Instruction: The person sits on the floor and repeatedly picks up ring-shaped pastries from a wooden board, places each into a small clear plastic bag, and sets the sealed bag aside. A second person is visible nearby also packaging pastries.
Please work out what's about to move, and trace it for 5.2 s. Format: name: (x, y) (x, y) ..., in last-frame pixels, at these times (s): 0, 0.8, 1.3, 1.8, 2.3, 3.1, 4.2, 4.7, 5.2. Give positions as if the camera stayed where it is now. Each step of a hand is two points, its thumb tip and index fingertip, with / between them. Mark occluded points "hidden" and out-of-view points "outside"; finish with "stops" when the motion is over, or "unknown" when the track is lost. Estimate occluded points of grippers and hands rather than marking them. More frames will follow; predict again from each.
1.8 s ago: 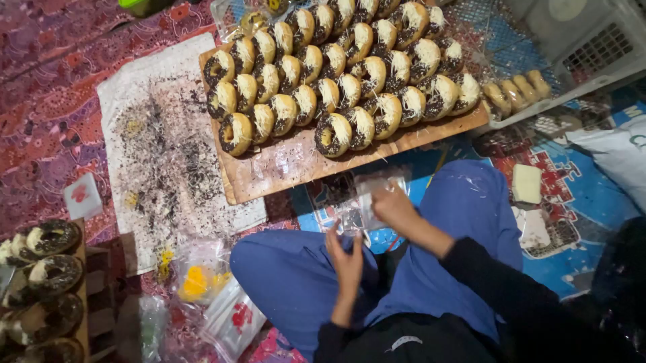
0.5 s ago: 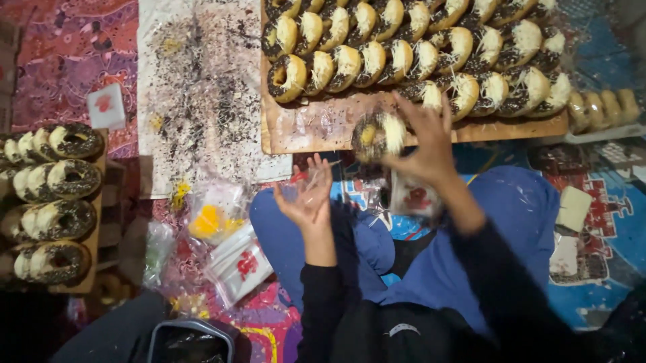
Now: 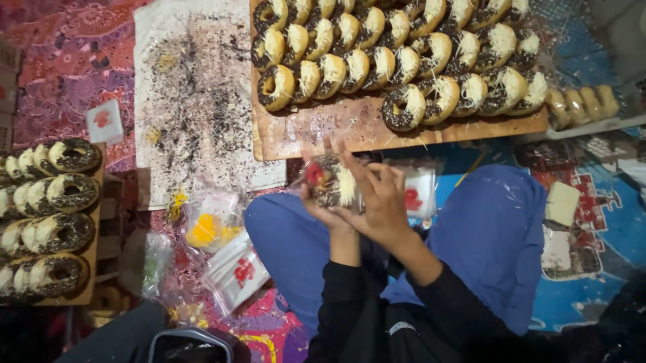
chocolate and cheese donut: (333, 184) (400, 228) (391, 233) (325, 189) (349, 241) (309, 227) (356, 168) stops
clear plastic bag with red logo: (327, 182) (403, 216) (395, 235) (325, 187) (349, 244) (311, 228) (356, 168) stops
left hand: (308, 188)/(310, 149) (381, 204)/(388, 198) (378, 209)/(379, 193) (319, 218)/(302, 196) (324, 219)/(331, 218) (289, 237)/(290, 243) (382, 191)/(365, 168) (421, 190)/(421, 185) (407, 189)/(395, 185)
right hand: (334, 210)/(353, 153) (391, 192)/(390, 177) (385, 213)/(389, 199) (382, 221)/(398, 162) (353, 228)/(346, 219) (332, 227)/(332, 232) (417, 172)/(417, 169) (432, 215)/(430, 211) (440, 211)/(433, 201)

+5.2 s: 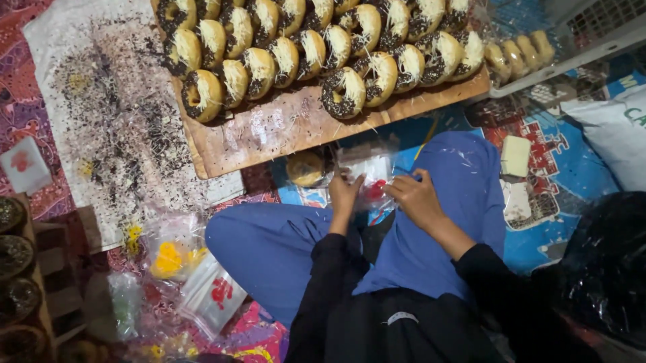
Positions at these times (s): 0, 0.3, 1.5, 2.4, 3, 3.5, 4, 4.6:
chocolate and cheese donut: (343, 93) (343, 93) (343, 93) (343, 93) (343, 93) (343, 93) (344, 148) (307, 210)
clear plastic bag with red logo: (373, 189) (373, 191) (382, 189) (271, 233) (279, 228) (286, 218) (266, 202) (280, 250)
left hand: (364, 176)/(352, 174) (349, 168)/(347, 171) (390, 227)/(363, 192) (240, 213)/(243, 206) (252, 211)/(258, 201) (261, 210)/(264, 202) (246, 195)/(258, 176) (288, 209)/(282, 162)
right hand: (395, 196)/(386, 187) (410, 198)/(395, 190) (376, 193)/(368, 160) (458, 230)/(429, 217) (449, 167)/(450, 128) (359, 139)/(348, 71) (347, 178)/(362, 93) (320, 235)/(337, 176)

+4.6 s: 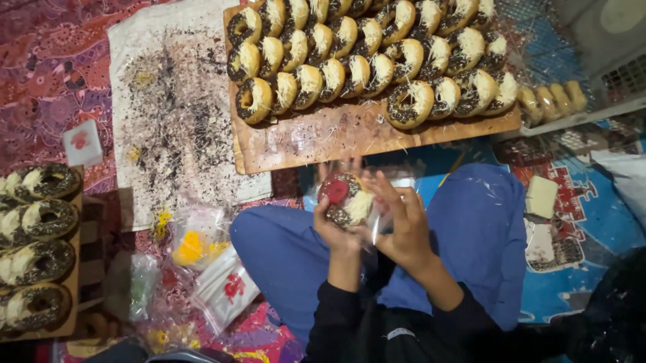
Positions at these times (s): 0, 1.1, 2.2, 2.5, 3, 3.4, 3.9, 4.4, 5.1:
chocolate and cheese donut: (335, 178) (335, 178) (335, 178) (335, 178) (335, 178) (335, 178) (335, 178) (340, 181) (503, 161)
chocolate and cheese donut: (345, 200) (406, 254) (337, 203) (365, 211) (342, 266) (303, 262) (275, 241) (325, 188) (487, 166)
clear plastic bag with red logo: (335, 178) (335, 178) (335, 178) (335, 178) (335, 178) (335, 178) (335, 178) (340, 181) (503, 161)
clear plastic bag with red logo: (343, 198) (400, 251) (330, 200) (358, 211) (340, 264) (305, 264) (276, 245) (324, 189) (485, 168)
left hand: (328, 197)/(326, 157) (390, 231)/(394, 227) (323, 219)/(314, 192) (337, 238)/(308, 213) (304, 237)/(314, 244) (259, 238)/(267, 243) (257, 255)/(258, 262) (321, 181)/(306, 181) (342, 231)/(338, 217)
right hand: (352, 227)/(378, 171) (406, 232)/(399, 216) (427, 235)/(467, 188) (360, 234)/(367, 191) (341, 255)/(343, 231) (308, 218)/(305, 224) (302, 237)/(310, 237) (337, 182)/(357, 173) (505, 164)/(508, 150)

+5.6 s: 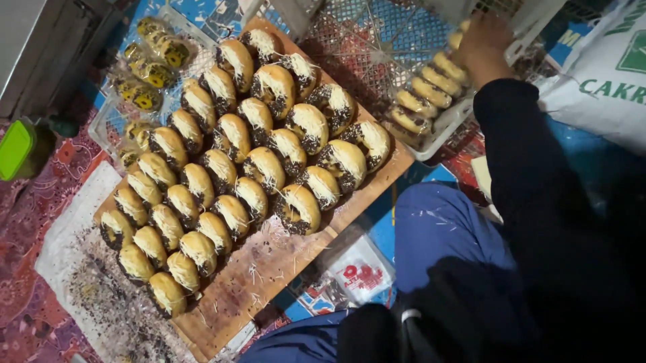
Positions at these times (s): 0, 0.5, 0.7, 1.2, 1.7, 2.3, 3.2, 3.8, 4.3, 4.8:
chocolate and cheese donut: (460, 43) (475, 67) stops
chocolate and cheese donut: (470, 29) (490, 56) stops
chocolate and cheese donut: (298, 209) (298, 209) (298, 209) (298, 209) (298, 209) (298, 209) (298, 209) (306, 215) outside outside
clear plastic bag with red logo: (460, 43) (475, 67) stops
clear plastic bag with red logo: (470, 29) (490, 56) stops
clear plastic bag with red logo: (361, 272) (361, 272) (361, 272) (361, 272) (362, 282) (357, 299) (341, 334) (302, 341) (284, 327) outside
right hand: (456, 41)/outside (452, 114)/(448, 119) (349, 284)/(350, 275) (359, 247)/(358, 245) (354, 244)/(353, 240) (368, 297)/(352, 293) (363, 343)/(334, 327) (317, 229)/(284, 178) outside/(342, 311) outside/(305, 356)

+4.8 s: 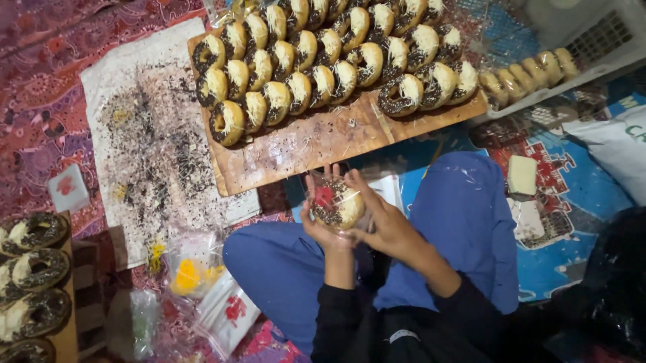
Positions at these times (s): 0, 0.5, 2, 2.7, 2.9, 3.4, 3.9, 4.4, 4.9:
chocolate and cheese donut: (337, 205) (348, 222) (375, 264) (384, 284) (382, 282) (376, 258) (337, 222) (344, 251) (302, 269)
clear plastic bag with red logo: (332, 202) (348, 218) (380, 254) (388, 282) (387, 280) (381, 252) (332, 217) (343, 253) (304, 269)
left hand: (313, 202)/(312, 169) (319, 198)/(314, 183) (367, 247)/(373, 236) (369, 249)/(372, 240) (371, 250)/(371, 245) (359, 248)/(364, 237) (322, 241)/(308, 220) (309, 234)/(325, 232) (258, 258)/(262, 256)
right hand: (343, 238)/(352, 172) (361, 235)/(359, 224) (399, 236)/(404, 216) (377, 252)/(371, 235) (379, 254)/(369, 234) (395, 217)/(404, 217) (356, 254)/(357, 205) (342, 255)/(338, 220) (308, 227)/(305, 229)

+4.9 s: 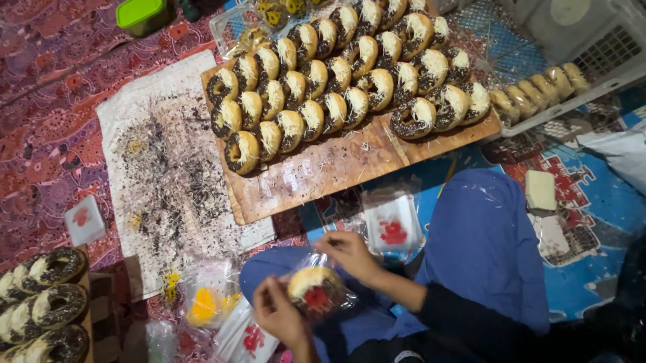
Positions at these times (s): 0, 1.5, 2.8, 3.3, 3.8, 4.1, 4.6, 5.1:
chocolate and cheese donut: (315, 291) (329, 222) stops
chocolate and cheese donut: (413, 118) (413, 118) (397, 123) (373, 135) (361, 219) (367, 233) (365, 238) (359, 234)
clear plastic bag with red logo: (318, 292) (330, 222) stops
clear plastic bag with red logo: (393, 226) (438, 182) (305, 202) (308, 210) (315, 213) (318, 227) (338, 232) (354, 240)
left hand: (271, 281)/(275, 278) (416, 238)/(433, 221) (280, 204)/(290, 200) (279, 210)/(297, 201) (289, 211)/(298, 201) (302, 218)/(300, 207) (324, 222)/(315, 193) (344, 220)/(359, 191)
right hand: (320, 248)/(317, 250) (426, 212)/(423, 203) (404, 146)/(398, 96) (376, 163)/(382, 108) (373, 244)/(396, 190) (367, 245)/(405, 193) (372, 251)/(393, 196) (382, 239)/(387, 199)

